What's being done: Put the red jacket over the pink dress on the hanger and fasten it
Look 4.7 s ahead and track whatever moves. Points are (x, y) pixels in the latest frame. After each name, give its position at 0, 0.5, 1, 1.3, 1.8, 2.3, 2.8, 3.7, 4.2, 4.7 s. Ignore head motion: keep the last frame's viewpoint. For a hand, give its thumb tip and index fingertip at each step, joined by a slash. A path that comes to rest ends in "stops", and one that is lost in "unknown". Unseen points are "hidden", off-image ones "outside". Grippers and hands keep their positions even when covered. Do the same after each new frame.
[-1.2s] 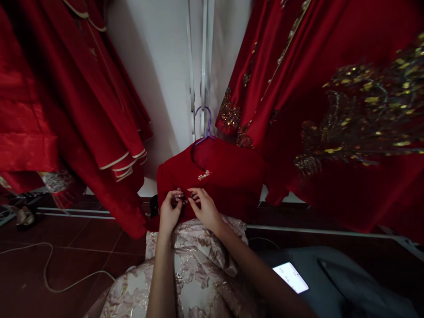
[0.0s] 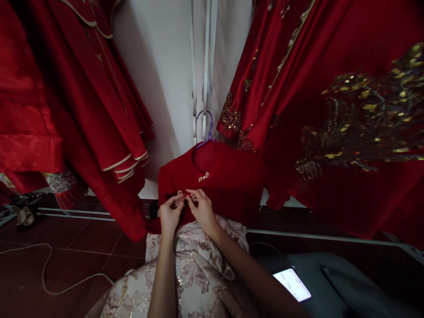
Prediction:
left hand: (184, 201)/(184, 195) (184, 201)/(183, 197) (185, 210)/(183, 201) (190, 220)/(191, 213) (192, 216)/(192, 214) (209, 204)/(209, 210) (202, 202)/(201, 202) (185, 215)/(185, 210) (188, 210)/(186, 206) (187, 210)/(186, 207)
right hand: (190, 198)/(187, 190) (191, 199)/(186, 192) (210, 195)/(206, 193) (222, 212)/(219, 213) (223, 208)/(222, 208) (217, 201)/(216, 201) (207, 210)/(211, 203) (188, 204)/(188, 203) (192, 205)/(190, 203) (191, 206)/(190, 204)

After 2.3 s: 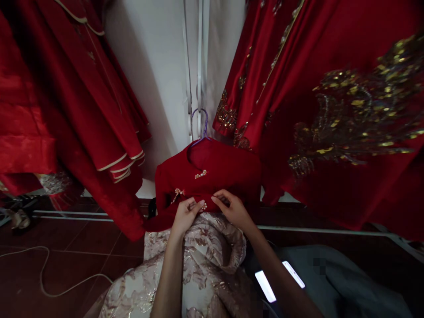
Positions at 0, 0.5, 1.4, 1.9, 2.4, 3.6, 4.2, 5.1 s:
left hand: (206, 201)/(205, 207) (199, 199)/(197, 199) (183, 212)/(182, 208) (185, 207)/(183, 204) (183, 208)/(183, 205) (184, 209)/(184, 205) (186, 207)/(183, 206) (184, 190)/(186, 192)
right hand: (214, 198)/(213, 198) (204, 207)/(207, 200) (184, 201)/(185, 200) (189, 202)/(187, 200) (188, 204)/(187, 201) (195, 204)/(195, 202) stops

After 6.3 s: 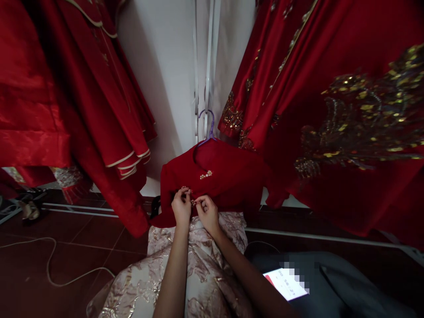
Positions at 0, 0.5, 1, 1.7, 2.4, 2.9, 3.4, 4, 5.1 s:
red jacket with flower clasps: (211, 181) (212, 181) (211, 181) (214, 180) (213, 180) (214, 180) (215, 178) (211, 159) (173, 199)
pink brocade dress: (196, 269) (196, 269) (196, 269) (196, 269) (196, 269) (196, 269) (196, 269) (200, 248) (198, 251)
purple hanger: (210, 138) (210, 138) (210, 138) (210, 138) (210, 138) (210, 138) (210, 138) (210, 138) (211, 147)
left hand: (188, 193)/(189, 190) (190, 193)/(188, 192) (190, 192)/(188, 191) (208, 177)/(208, 175) (207, 173)/(208, 174) (206, 173)/(206, 172) (192, 171)/(190, 161) (156, 160)/(158, 156) (172, 194)/(175, 186)
right hand: (199, 204)/(196, 203) (199, 204)/(196, 203) (199, 204)/(197, 203) (201, 205)/(198, 204) (226, 178)/(224, 175) (223, 175)/(223, 172) (202, 154)/(211, 153) (239, 162)/(245, 160) (249, 164)/(246, 165)

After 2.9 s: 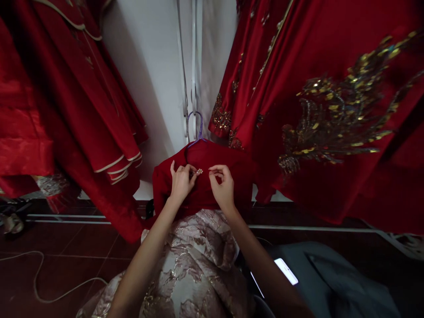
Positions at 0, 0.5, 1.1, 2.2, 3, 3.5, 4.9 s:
red jacket with flower clasps: (204, 179) (205, 178) (201, 159) (165, 201) stops
pink brocade dress: (187, 265) (187, 265) (193, 247) (192, 250) (191, 251) (193, 247) (191, 246)
purple hanger: (199, 140) (199, 140) (199, 140) (201, 147) (200, 147) (200, 147) (204, 148)
left hand: (197, 174)/(197, 173) (183, 172)/(181, 162) (147, 163)/(149, 159) (164, 196)/(168, 188) (165, 186)/(162, 185) (189, 178)/(190, 180) (171, 175)/(174, 174)
right hand: (213, 174)/(212, 171) (192, 155)/(202, 154) (228, 161)/(235, 159) (237, 162)/(235, 163) (252, 182)/(250, 184) (249, 175)/(244, 176) (243, 152)/(244, 152)

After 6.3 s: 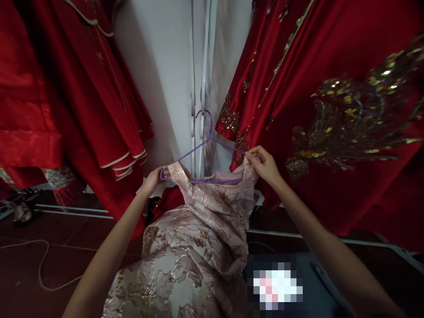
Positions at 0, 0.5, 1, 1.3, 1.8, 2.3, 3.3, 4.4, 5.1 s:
red jacket with flower clasps: (166, 201) (161, 197) (181, 189) (173, 189) (163, 186) (175, 176) (202, 166) (215, 173) (215, 180)
pink brocade dress: (191, 249) (194, 247) (201, 257) (197, 272) stops
left hand: (166, 169)/(172, 175) (157, 182)/(154, 187) (197, 151)/(194, 155) (183, 161)/(184, 164) (177, 156)/(179, 157) (179, 158)/(178, 163) (182, 163)/(180, 168) (207, 184)/(207, 180) (202, 192)/(202, 187)
right hand: (247, 155)/(249, 157) (246, 155)/(248, 158) (246, 162)/(251, 166) (218, 175)/(228, 178) (199, 174)/(196, 177) (202, 171)/(201, 161) (251, 162)/(255, 163) (209, 181)/(208, 178) (208, 188)/(206, 183)

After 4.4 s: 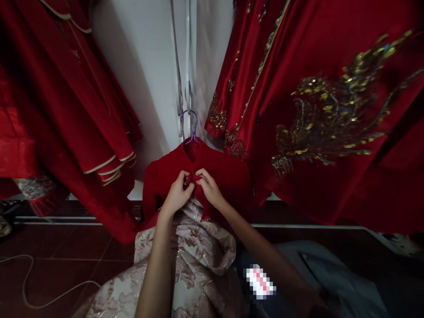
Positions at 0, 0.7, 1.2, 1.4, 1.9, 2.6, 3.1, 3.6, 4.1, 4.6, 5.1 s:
red jacket with flower clasps: (197, 175) (197, 180) (197, 178) (196, 178) (195, 177) (197, 178) (197, 178) (198, 181) stops
left hand: (196, 184)/(196, 180) (192, 193)/(191, 188) (197, 193)/(198, 189) (196, 193)/(196, 190) (196, 190)/(197, 190) (177, 217)/(178, 203) (166, 210)/(165, 211) (206, 216)/(208, 205) (169, 209)/(172, 199) (172, 208)/(176, 197) (175, 207)/(177, 195)
right hand: (199, 181)/(197, 178) (198, 188)/(195, 183) (201, 189)/(197, 180) (200, 189)/(197, 181) (199, 189)/(197, 177) (204, 215)/(203, 201) (215, 202)/(222, 202) (189, 199)/(189, 191) (184, 204)/(178, 196) (184, 200)/(178, 195) (185, 200)/(181, 190)

